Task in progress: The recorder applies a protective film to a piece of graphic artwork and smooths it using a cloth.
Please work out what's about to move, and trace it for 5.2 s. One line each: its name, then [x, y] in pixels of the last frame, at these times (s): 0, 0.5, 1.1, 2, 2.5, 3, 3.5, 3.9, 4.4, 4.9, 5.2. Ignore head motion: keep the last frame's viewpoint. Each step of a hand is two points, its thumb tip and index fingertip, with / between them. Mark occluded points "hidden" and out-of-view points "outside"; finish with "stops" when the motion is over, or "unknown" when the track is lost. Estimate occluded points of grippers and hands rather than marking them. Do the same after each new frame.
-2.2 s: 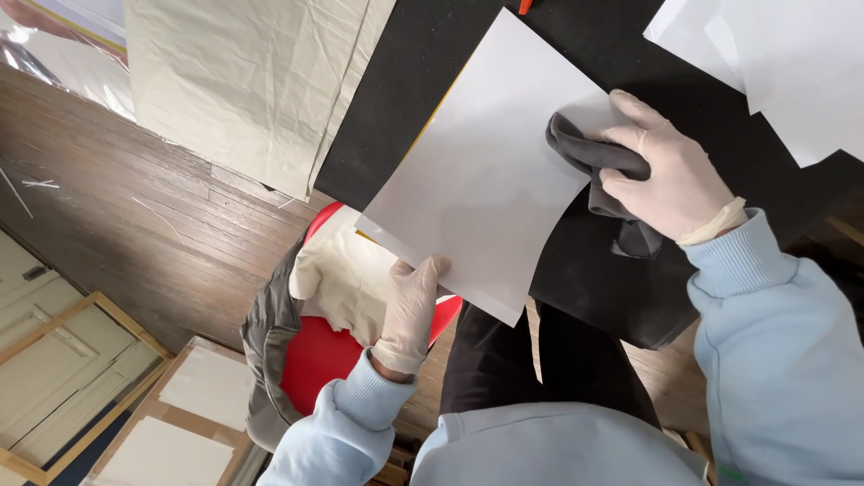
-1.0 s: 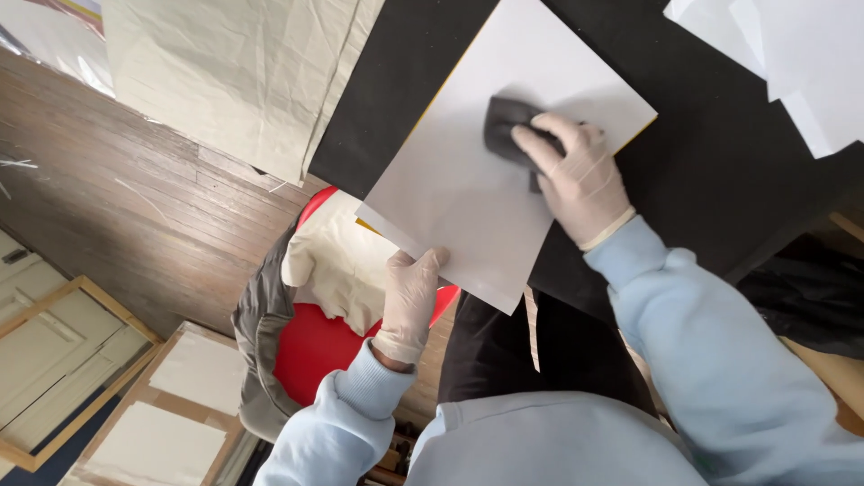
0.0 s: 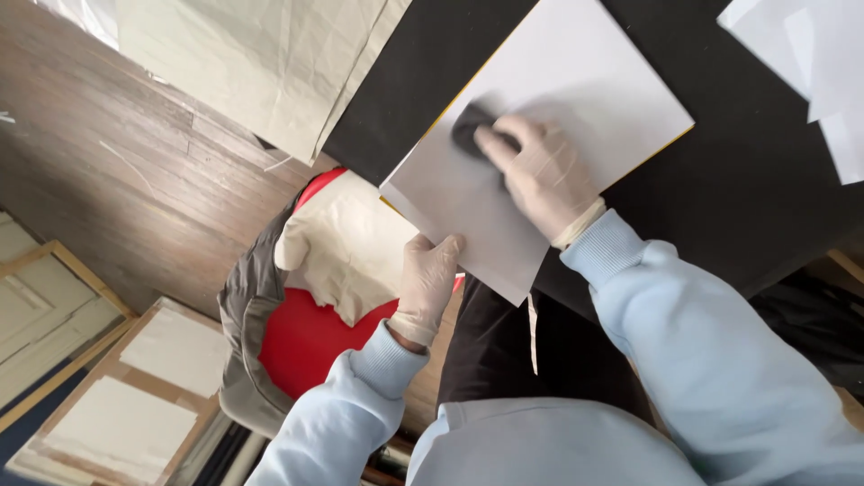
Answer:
dark gray cloth: [481, 131] [504, 68] [628, 69] [604, 117] [606, 97] [602, 97] [531, 157] [467, 219] [553, 54] [457, 125] [428, 146]
white paper sheet: [533, 142] [530, 144] [522, 136] [523, 145] [525, 144] [517, 143] [535, 133] stops
left hand: [460, 237]/[468, 234] [458, 239]/[466, 234] [450, 236]/[458, 234] [450, 237]/[457, 229] [452, 234]/[448, 235] [447, 232]/[434, 231] [447, 229]/[436, 234] [447, 231]/[434, 236] [457, 228]/[448, 232] stops
right hand: [520, 153]/[490, 119] [531, 113]/[502, 70] [624, 121]/[604, 85] [616, 176]/[600, 139] [613, 145]/[597, 115] [608, 139]/[593, 110] [552, 195]/[526, 159] [504, 238]/[471, 214] [565, 90]/[548, 60] [487, 158]/[452, 128] [455, 172]/[427, 149]

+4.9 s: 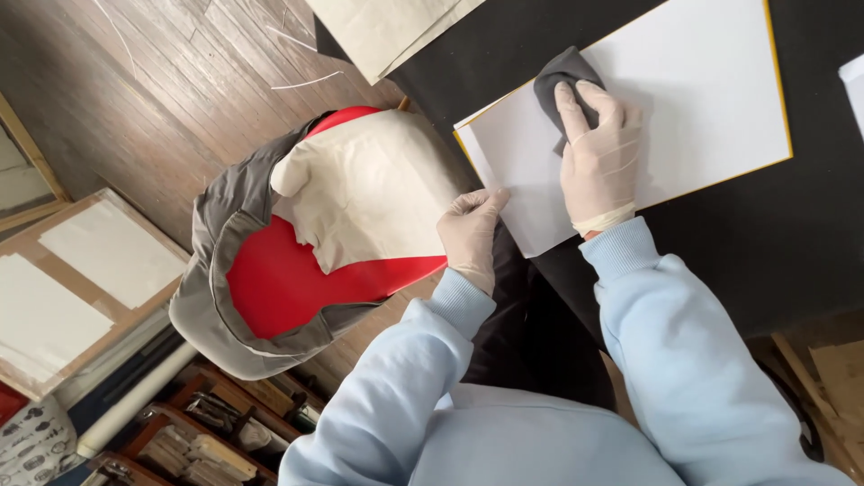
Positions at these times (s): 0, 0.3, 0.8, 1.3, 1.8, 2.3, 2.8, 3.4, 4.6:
dark gray cloth: [566, 85] [524, 97] [491, 119] [473, 130] [619, 113] [522, 203] [586, 152] [501, 141] [651, 70]
white paper sheet: [632, 115] [632, 117] [639, 120] [639, 119] [636, 121] [640, 120] [633, 124] [645, 127] [630, 128]
right hand: [578, 131]/[561, 85] [537, 134]/[523, 99] [504, 158]/[490, 119] [508, 164]/[482, 131] [632, 158]/[624, 119] [554, 230]/[523, 202] [588, 203]/[571, 180] [517, 174]/[499, 141] [649, 121]/[642, 86]

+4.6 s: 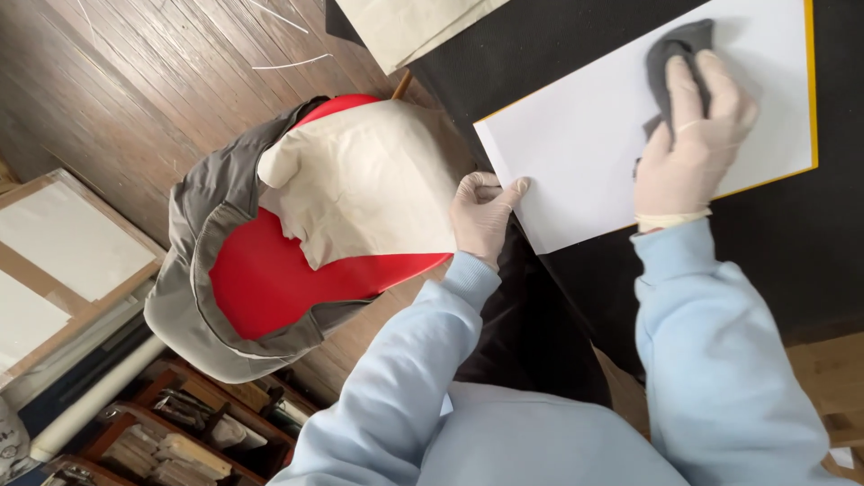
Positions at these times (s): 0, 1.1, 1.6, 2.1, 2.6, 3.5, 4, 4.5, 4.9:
dark gray cloth: [678, 65] [615, 126] [510, 228] [569, 304] [627, 373] [697, 373] [668, 370] [682, 356] [832, 159]
white paper sheet: [648, 124] [662, 128] [657, 128] [626, 122] [671, 217] [786, 275] outside outside outside
left hand: [526, 184]/[504, 186] [584, 115]/[615, 94] [581, 125]/[628, 80] [551, 155]/[517, 67] [589, 241]/[602, 230] [771, 259]/[797, 250] outside [810, 83]/outside outside
right hand: [671, 117]/[668, 81] [621, 150]/[604, 122] [536, 259]/[510, 241] [580, 326]/[572, 304] [668, 355]/[642, 360] [732, 362]/[714, 358] [708, 355]/[694, 353] [714, 350]/[703, 344] [830, 152]/outside

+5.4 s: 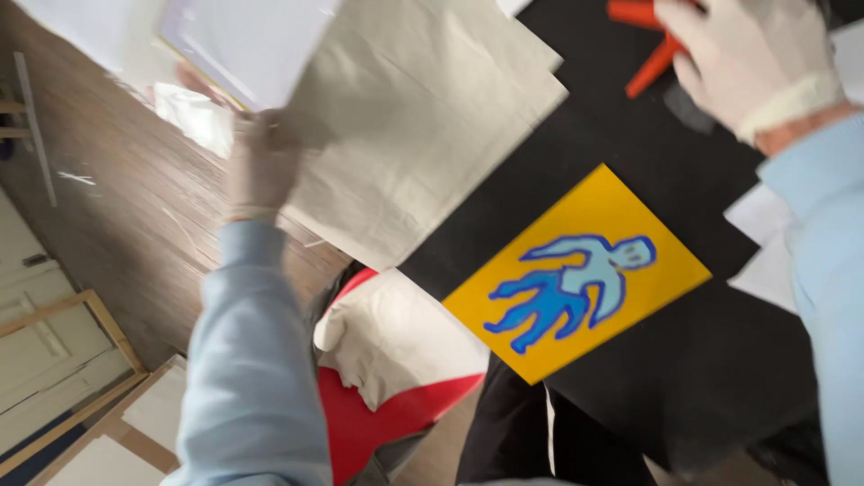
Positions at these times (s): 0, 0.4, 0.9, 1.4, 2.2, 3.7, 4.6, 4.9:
dark gray cloth: [691, 105] [603, 290] [536, 429] [513, 413] [638, 375] [614, 213] [640, 107] [581, 221]
yellow artwork with blue figure: [576, 277] [576, 277] [576, 277] [579, 267] [644, 145] hidden hidden hidden
folded beige paper: [412, 115] [389, 198] [301, 400] [297, 356] [529, 274] [590, 206] stops
orange spring clamp: [668, 34] [630, 47] stops
left hand: [303, 141]/[271, 106] [201, 292]/[218, 254] [124, 380]/[130, 373] [130, 408]/[133, 402] [373, 286]/[390, 266] [561, 279]/[535, 229] stops

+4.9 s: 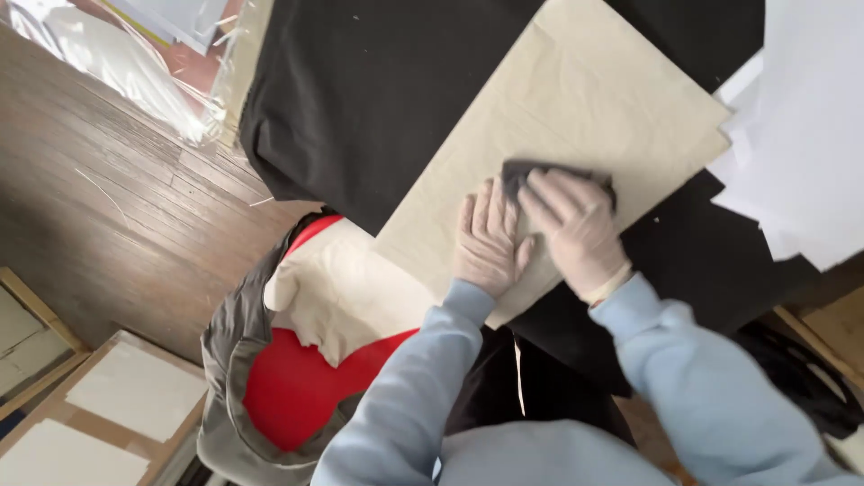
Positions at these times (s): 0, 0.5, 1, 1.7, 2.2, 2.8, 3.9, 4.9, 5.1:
dark gray cloth: [553, 182] [539, 25] [497, 105] [556, 115] [604, 158] [462, 282] [545, 238] [546, 231] [616, 157]
left hand: [533, 245]/[509, 194] [535, 245]/[510, 192] [536, 249]/[513, 195] [573, 158]/[584, 131] [586, 114]/[624, 82] [598, 161]/[648, 97] [579, 152]/[627, 102] [488, 200]/[501, 155] [497, 200]/[501, 154]
right hand: [553, 209]/[533, 183] [567, 76]/[539, 52] [505, 134]/[474, 127] [525, 160]/[523, 122] [532, 179]/[534, 176] [426, 308]/[398, 292] [533, 277]/[506, 261] [518, 253]/[511, 217] [589, 198]/[584, 151]

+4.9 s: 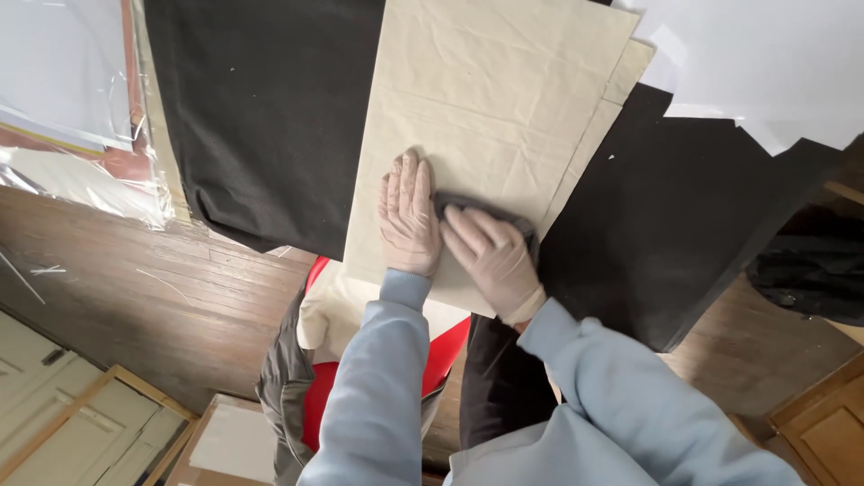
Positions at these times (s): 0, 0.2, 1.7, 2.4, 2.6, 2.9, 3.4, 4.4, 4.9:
dark gray cloth: [486, 220] [522, 129] [392, 60] [367, 228] [352, 306] [524, 252] [640, 197] stops
yellow artwork with blue figure: hidden hidden hidden hidden hidden hidden [511, 135] [459, 130] [451, 133]
folded beige paper: [486, 142] [486, 142] [486, 142] [486, 142] [486, 142] [486, 142] [412, 147] [234, 151] [234, 151]
left hand: [430, 206]/[420, 162] [438, 203]/[419, 162] [490, 241]/[481, 197] [531, 235]/[504, 183] [531, 237]/[492, 183] [422, 209]/[381, 178] [321, 214]/[319, 201] [383, 186]/[349, 153] [365, 194]/[363, 171]
right hand: [468, 250]/[446, 219] [515, 175]/[488, 134] [412, 88]/[368, 86] [379, 255]/[352, 234] [374, 314]/[340, 312] [560, 241]/[544, 200] [626, 231]/[637, 194] [521, 224]/[532, 182] [527, 210]/[526, 179]

